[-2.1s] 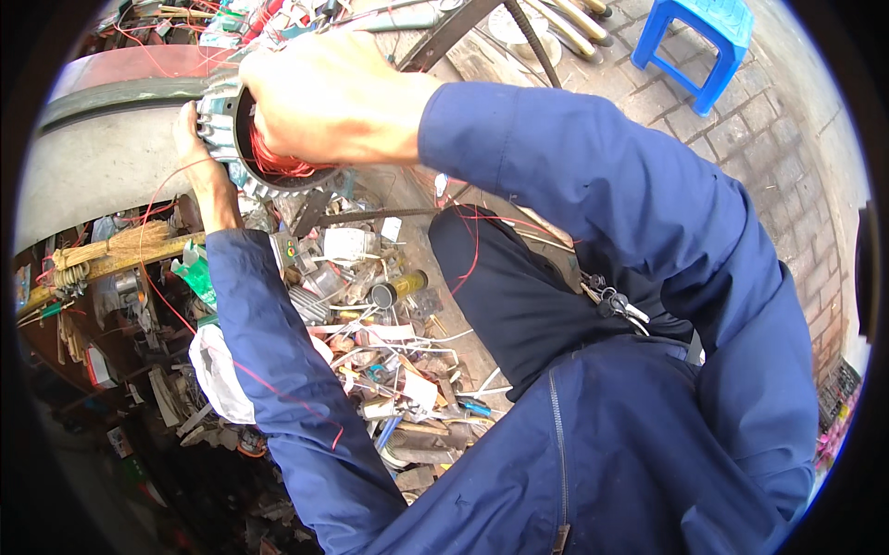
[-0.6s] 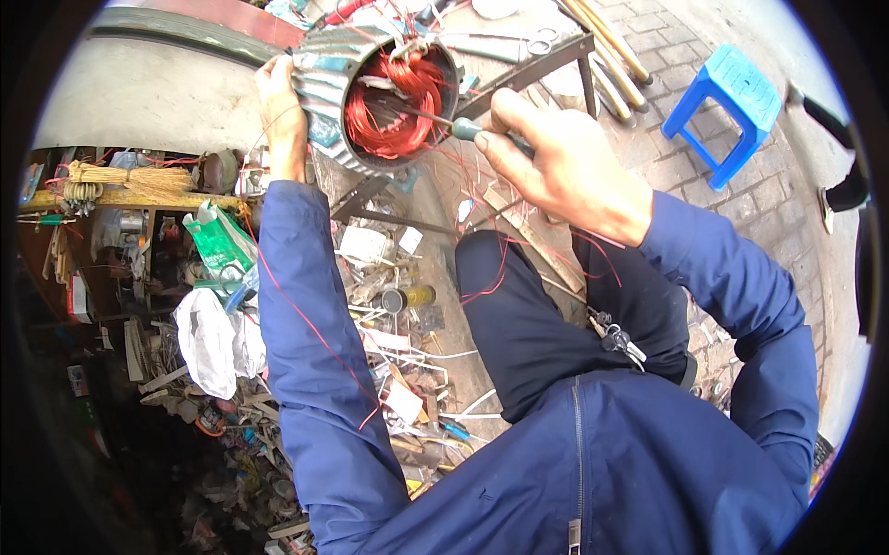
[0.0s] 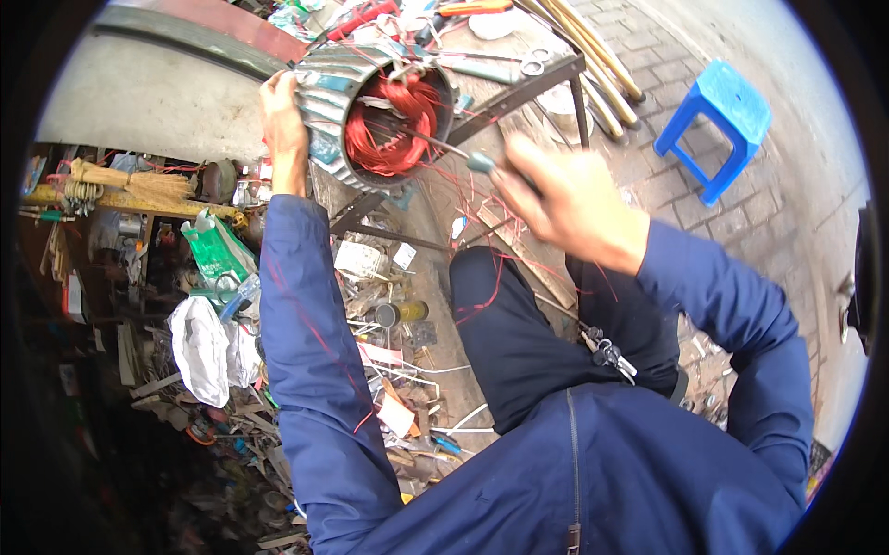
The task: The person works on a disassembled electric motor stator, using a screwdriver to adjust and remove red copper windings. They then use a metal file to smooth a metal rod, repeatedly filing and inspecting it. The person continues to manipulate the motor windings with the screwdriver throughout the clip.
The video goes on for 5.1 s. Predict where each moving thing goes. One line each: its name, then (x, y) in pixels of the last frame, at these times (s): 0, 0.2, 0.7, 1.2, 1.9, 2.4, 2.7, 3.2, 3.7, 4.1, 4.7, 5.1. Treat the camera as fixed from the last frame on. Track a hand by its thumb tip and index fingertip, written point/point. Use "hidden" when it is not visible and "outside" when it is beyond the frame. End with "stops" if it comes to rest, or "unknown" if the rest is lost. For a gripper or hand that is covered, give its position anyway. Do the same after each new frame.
green-handled screwdriver: (476, 162) (462, 149) hidden hidden (462, 142) (632, 133) (566, 33) (502, 44) (525, 47) hidden hidden hidden
left hand: (284, 75)/(286, 72) (283, 76)/(284, 72) (272, 79)/(277, 72) (270, 81)/(277, 72) (278, 77)/(281, 71) (282, 79)/(283, 72) (283, 78)/(285, 73) (280, 84)/(284, 75) (291, 179)/(276, 169) (435, 409)/(440, 413) (485, 406)/(481, 406) (486, 434)/(484, 437)
right hand: (495, 175)/(510, 166) (472, 153)/(480, 143) (433, 140)/(429, 123) (393, 135)/(391, 116) (485, 176)/(490, 162) (684, 165)/(676, 126) (594, 35)/(596, 37) (520, 31)/(530, 28) (525, 265)/(544, 263) (559, 249)/(568, 243) (504, 320)/(519, 320) (470, 349)/(482, 341)

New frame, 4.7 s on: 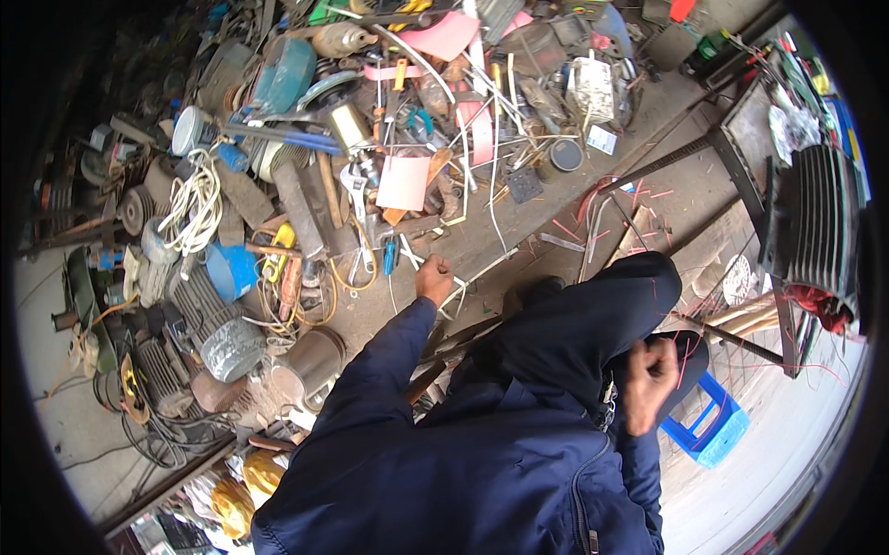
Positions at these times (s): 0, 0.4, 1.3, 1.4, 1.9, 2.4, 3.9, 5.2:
left hand: (447, 272)/(444, 267) (412, 284)/(405, 283) (531, 235)/(528, 232) (531, 224)/(527, 217) (503, 195)/(497, 190) (507, 195)/(503, 189) (554, 253)/(553, 251) (581, 263)/(576, 261)
right hand: (637, 341)/(647, 363) (572, 286)/(593, 305) (578, 290)/(603, 307) (579, 290)/(604, 307) (580, 293)/(604, 311) (578, 293)/(604, 312) (678, 283)/(689, 310) (700, 310)/(705, 331)

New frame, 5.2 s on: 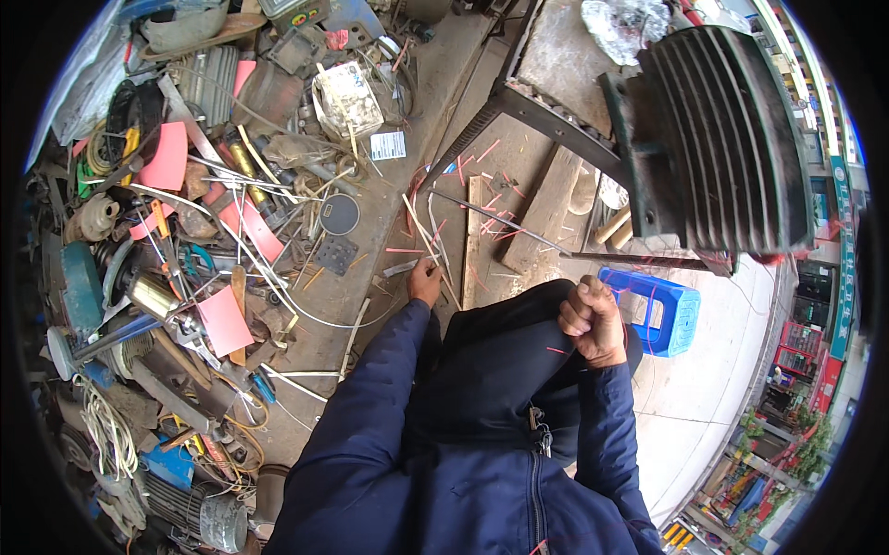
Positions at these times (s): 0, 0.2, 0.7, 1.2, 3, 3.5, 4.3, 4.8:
long thin pale stick: (429, 247) (433, 232) (460, 354) (721, 532) (719, 430) (701, 432) (669, 440) (654, 432)
orange and red utility knife: hidden hidden hidden (769, 199) (769, 199) (749, 143) (658, 406) (635, 394)
left hand: (441, 267)/(434, 268) (440, 248)/(434, 239) (356, 267)/(353, 243) (553, 490)/(561, 478) (633, 367)/(647, 335) (590, 376)/(605, 344) (635, 378)/(647, 363) (628, 365)/(641, 354)
right hand: (582, 287)/(599, 303) (566, 289)/(586, 306) (497, 392)/(498, 384) (668, 512)/(682, 485) (763, 235)/(751, 232) (732, 151)/(736, 143) (644, 401)/(651, 383) (620, 398)/(629, 377)

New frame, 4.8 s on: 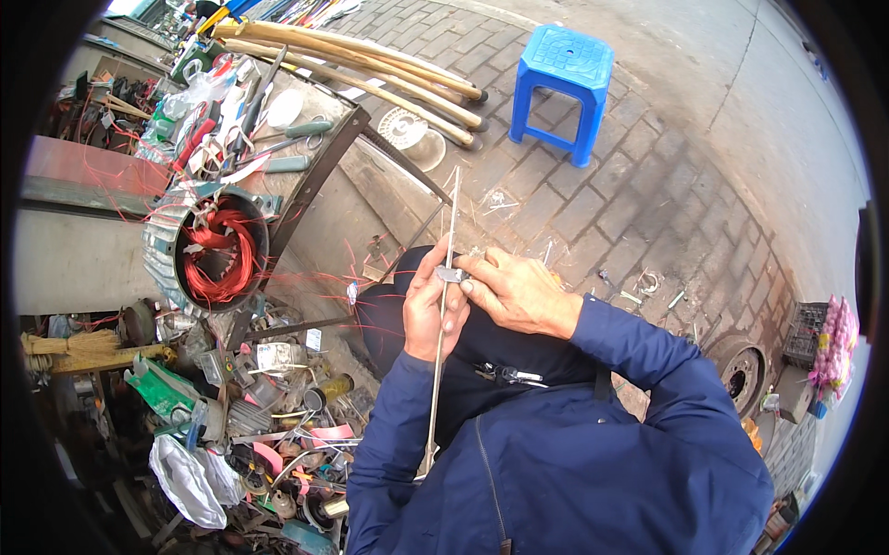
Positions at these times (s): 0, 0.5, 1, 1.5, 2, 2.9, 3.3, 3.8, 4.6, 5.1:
long thin pale stick: (442, 319) (440, 327) (431, 329) (435, 346) (433, 337) (420, 341) (419, 344) (418, 352) (412, 371) (423, 342)
orange and red utility knife: (461, 276) (464, 250) (450, 276) (495, 191) (478, 219) (442, 268) (445, 257) (446, 240) (501, 182) (478, 193)
left hand: (436, 268)/(446, 236) (440, 282)/(452, 252) (426, 280)/(437, 250) (434, 307)/(449, 273) (430, 291)/(441, 256) (417, 280)/(427, 248) (415, 292)/(424, 260) (418, 308)/(429, 276) (410, 325)/(421, 291) (414, 306)/(428, 268)
right hand: (469, 290)/(461, 262) (477, 243)/(480, 226) (458, 288)/(452, 266) (488, 200)/(493, 189) (444, 218)/(458, 231) (454, 268)/(449, 249) (457, 264)/(451, 243) (458, 229)/(460, 214) (488, 185)/(493, 180) (446, 198)/(456, 210)

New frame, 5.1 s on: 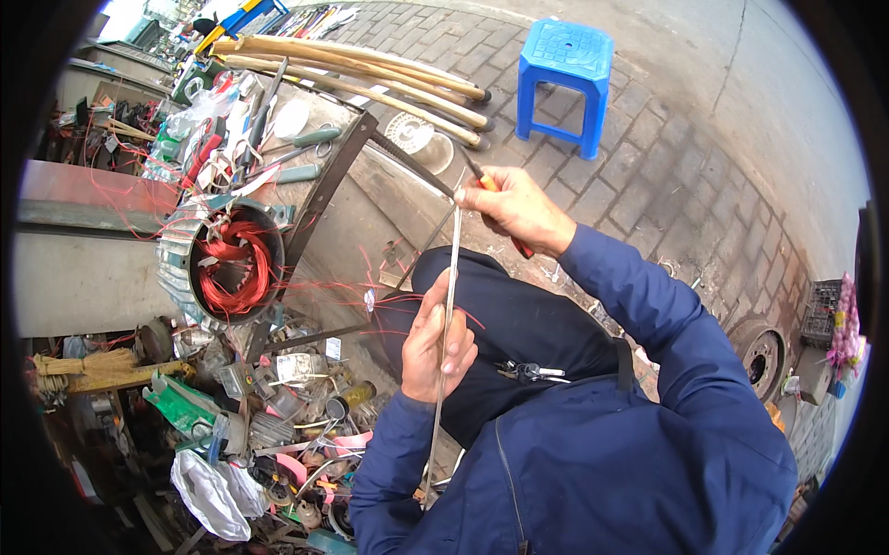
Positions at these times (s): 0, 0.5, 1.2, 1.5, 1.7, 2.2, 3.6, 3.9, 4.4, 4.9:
long thin pale stick: (444, 343) (445, 322) (445, 321) (440, 326) (447, 338) (444, 338) (441, 338) (437, 341) (440, 344) (443, 345)
orange and red utility knife: (492, 190) (471, 249) (465, 274) (456, 270) (517, 159) hidden (458, 267) (459, 261) (458, 267) (494, 208)
left hand: (434, 307)/(446, 269) (433, 290)/(442, 255) (436, 298)/(445, 263) (434, 304)/(441, 269) (440, 326)/(448, 287) (435, 331)/(443, 293) (432, 285)/(439, 256) (433, 295)/(442, 261) (432, 300)/(439, 265) (436, 314)/(445, 277)
right hand: (459, 198)/(470, 209) (478, 259)/(473, 233) (478, 276)/(471, 254) (470, 275)/(463, 255) (493, 174)/(496, 164) (475, 217)/(475, 202) (466, 274)/(456, 252) (472, 241)/(467, 221) (472, 275)/(463, 257) (473, 214)/(473, 210)

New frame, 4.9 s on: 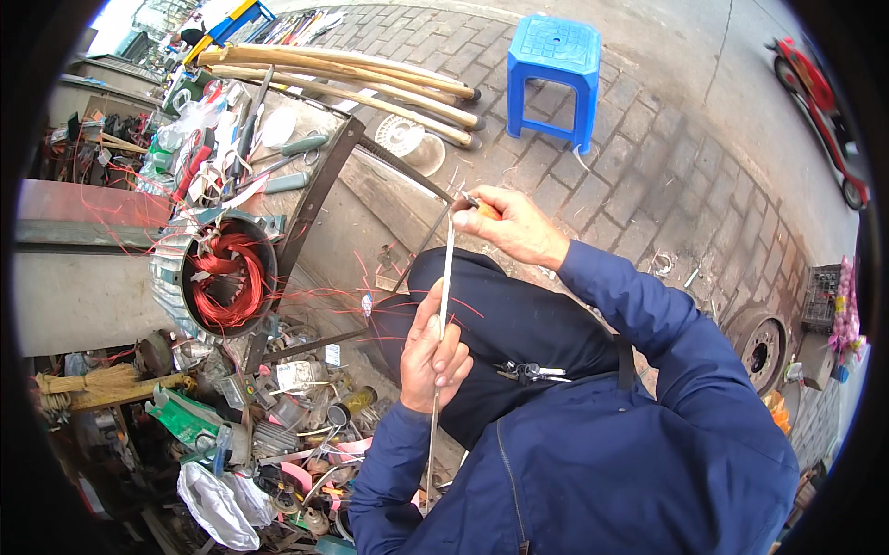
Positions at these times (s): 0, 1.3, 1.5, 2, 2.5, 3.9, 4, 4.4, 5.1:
long thin pale stick: (440, 350) (437, 363) (439, 365) (435, 376) (436, 368) (432, 372) (431, 372) (440, 370) (438, 324)
orange and red utility knife: (486, 210) (455, 260) (450, 270) (498, 179) (450, 257) (446, 263) (444, 255) (472, 224) (475, 214)
left hand: (431, 319)/(439, 281) (423, 293)/(430, 258) (425, 295)/(432, 263) (425, 307)/(433, 271) (424, 294)/(432, 258) (420, 302)/(424, 265) (419, 303)/(423, 267) (428, 295)/(437, 258) (424, 302)/(432, 262)
right hand: (465, 216)/(465, 212) (467, 273)/(458, 251) (457, 281)/(449, 261) (491, 185)/(492, 174) (458, 269)/(449, 248) (455, 271)/(448, 252) (457, 242)/(454, 225) (450, 236)/(461, 241) (463, 226)/(472, 209)

